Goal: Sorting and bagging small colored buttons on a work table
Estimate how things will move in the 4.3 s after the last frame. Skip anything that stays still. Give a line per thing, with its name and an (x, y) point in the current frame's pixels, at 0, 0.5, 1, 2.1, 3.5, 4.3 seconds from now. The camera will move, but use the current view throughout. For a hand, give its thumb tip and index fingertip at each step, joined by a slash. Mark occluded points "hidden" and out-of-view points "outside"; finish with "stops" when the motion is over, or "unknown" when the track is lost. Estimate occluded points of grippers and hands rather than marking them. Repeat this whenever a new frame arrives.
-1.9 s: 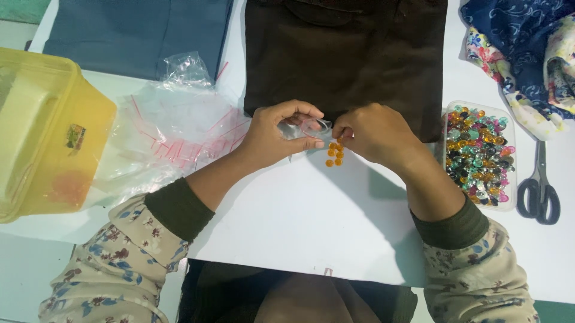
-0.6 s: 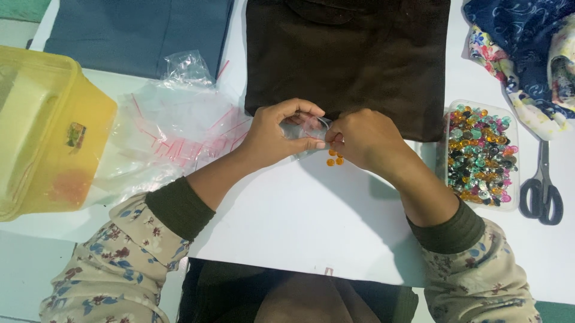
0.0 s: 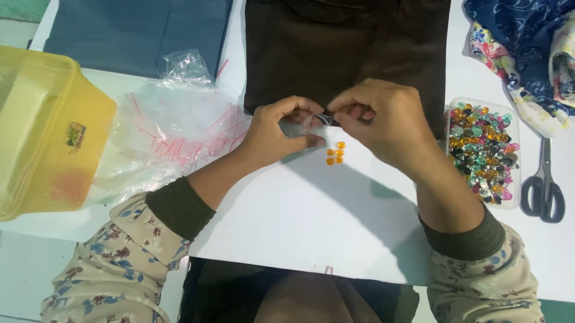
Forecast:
orange button: (341, 144) (342, 145) (339, 132) hidden hidden hidden
right hand: (339, 117)/(333, 105) (350, 149)/(342, 144) (339, 142)/(339, 131) (333, 156)/(330, 151) (352, 159)/(349, 152) (339, 163)/(338, 155)

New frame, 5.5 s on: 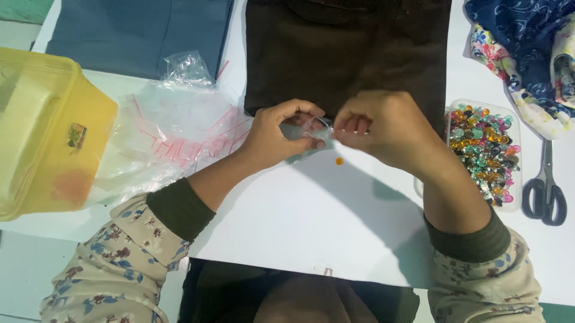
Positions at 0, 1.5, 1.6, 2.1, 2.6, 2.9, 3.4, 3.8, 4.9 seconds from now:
small clear zip bag: (310, 135) (313, 134) (316, 131) (305, 132) (210, 170) outside (45, 135) hidden hidden
left hand: (327, 146)/(322, 116) (315, 120)/(328, 101) (313, 119)/(324, 107) (309, 112)/(315, 118) (189, 153)/(202, 144) outside outside (48, 163)/(43, 145) (248, 93)/(260, 92)
right hand: (335, 139)/(339, 129) (330, 126)/(328, 118) (330, 120)/(330, 113) (314, 112)/(317, 110) (240, 146)/(240, 149) (37, 142)/(58, 140) (53, 113)/(61, 120) (75, 131)/(73, 132) (295, 115)/(277, 104)

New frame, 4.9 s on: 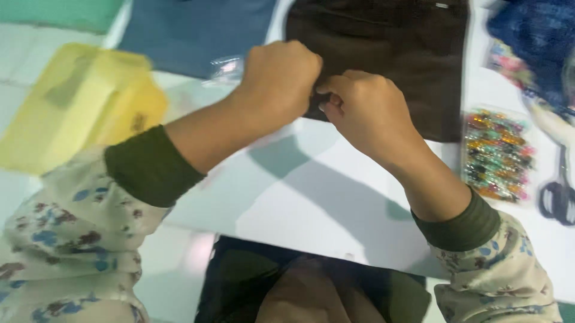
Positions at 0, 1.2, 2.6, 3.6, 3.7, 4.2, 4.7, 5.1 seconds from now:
orange button: hidden hidden (358, 132) hidden hidden (346, 132) stops
orange button: hidden hidden (377, 133) hidden hidden hidden (363, 133) (363, 133)
left hand: (294, 84)/(303, 84) (501, 135)/(501, 133) (362, 133)/(362, 130) (393, 125)/(398, 103) (418, 127)/(427, 111) (479, 106)/(480, 111) (479, 114)/(485, 114) (494, 96)/(500, 94)
right hand: (335, 102)/(320, 92) (531, 143)/(521, 130) (378, 134)/(382, 128) (414, 122)/(417, 111) (448, 113)/(452, 103) (498, 120)/(492, 115) (508, 125)/(502, 117) (537, 80)/(548, 71)

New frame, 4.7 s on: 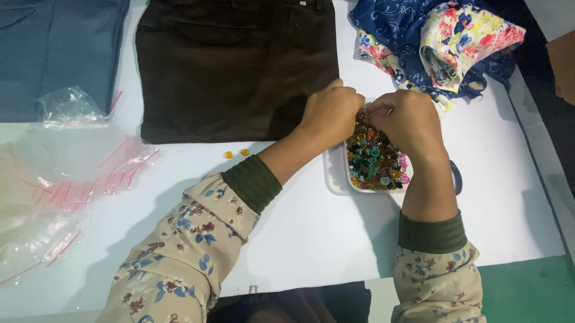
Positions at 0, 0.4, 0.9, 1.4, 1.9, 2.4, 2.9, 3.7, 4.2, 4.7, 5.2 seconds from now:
orange button: hidden (341, 96) (278, 132) (221, 164) (225, 161) stops
orange button: hidden (377, 73) (242, 155) (235, 163) (234, 158) (235, 160) stops
left hand: (349, 112)/(354, 112) (344, 97)/(345, 95) (229, 156)/(222, 150) (217, 170)/(212, 154) (221, 167)/(220, 155) (291, 140)/(283, 127) (355, 116)/(355, 117) (358, 123)/(359, 115) (360, 122)/(361, 117) (361, 117)/(367, 117) (368, 123)/(376, 115)
right hand: (377, 119)/(371, 111) (376, 75)/(380, 67) (246, 161)/(247, 152) (241, 165)/(237, 155) (239, 160)/(232, 151) (315, 113)/(306, 106) (372, 123)/(367, 113) (368, 125)/(371, 115) (378, 123)/(379, 115) (384, 116)/(388, 110) (386, 113)/(387, 107)

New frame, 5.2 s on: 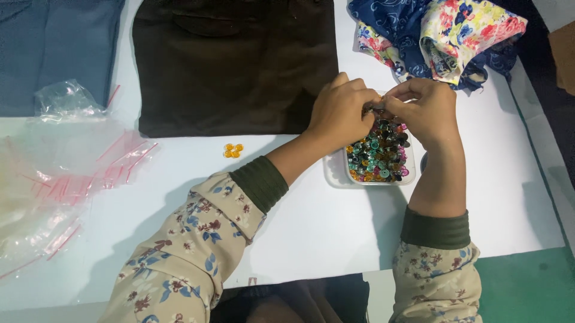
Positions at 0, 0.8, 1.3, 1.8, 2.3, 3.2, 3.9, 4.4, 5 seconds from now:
orange button: hidden hidden (365, 93) (293, 129) (232, 160) hidden (230, 160) stops
orange button: hidden (383, 95) (392, 78) (252, 157) (240, 159) hidden (240, 159) stops
left hand: (369, 113)/(377, 105) (374, 122)/(375, 113) (371, 100)/(375, 83) (221, 162)/(223, 152) (227, 169)/(225, 152) (314, 137)/(315, 126) (351, 132)/(348, 133) (352, 131)/(351, 132) (297, 129)/(290, 125)
right hand: (387, 103)/(388, 97) (385, 98)/(387, 94) (394, 81)/(395, 76) (254, 163)/(252, 156) (242, 164)/(240, 158) (327, 120)/(328, 109) (372, 128)/(371, 122) (379, 128)/(370, 122) (315, 111)/(317, 122)

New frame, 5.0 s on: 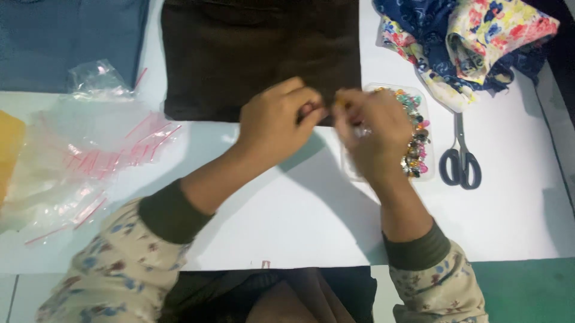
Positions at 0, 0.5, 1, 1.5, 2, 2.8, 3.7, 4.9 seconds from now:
small clear zip bag: hidden hidden hidden hidden (135, 147) (153, 93) (198, 111) (206, 107)
orange button: (341, 100) (296, 133) (259, 158) (256, 154) stops
left hand: (318, 117)/(312, 111) (240, 163)/(243, 156) (236, 163)/(237, 155) (219, 169)/(221, 160) (134, 164)/(141, 130) (154, 99)/(149, 94) (214, 110)/(199, 115) (217, 108)/(212, 81)
right hand: (338, 99)/(339, 110) (254, 162)/(253, 155) (261, 160)/(259, 155) (235, 169)/(229, 166) (170, 143)/(158, 136) (170, 81)/(163, 77) (198, 116)/(194, 104) (225, 87)/(217, 68)

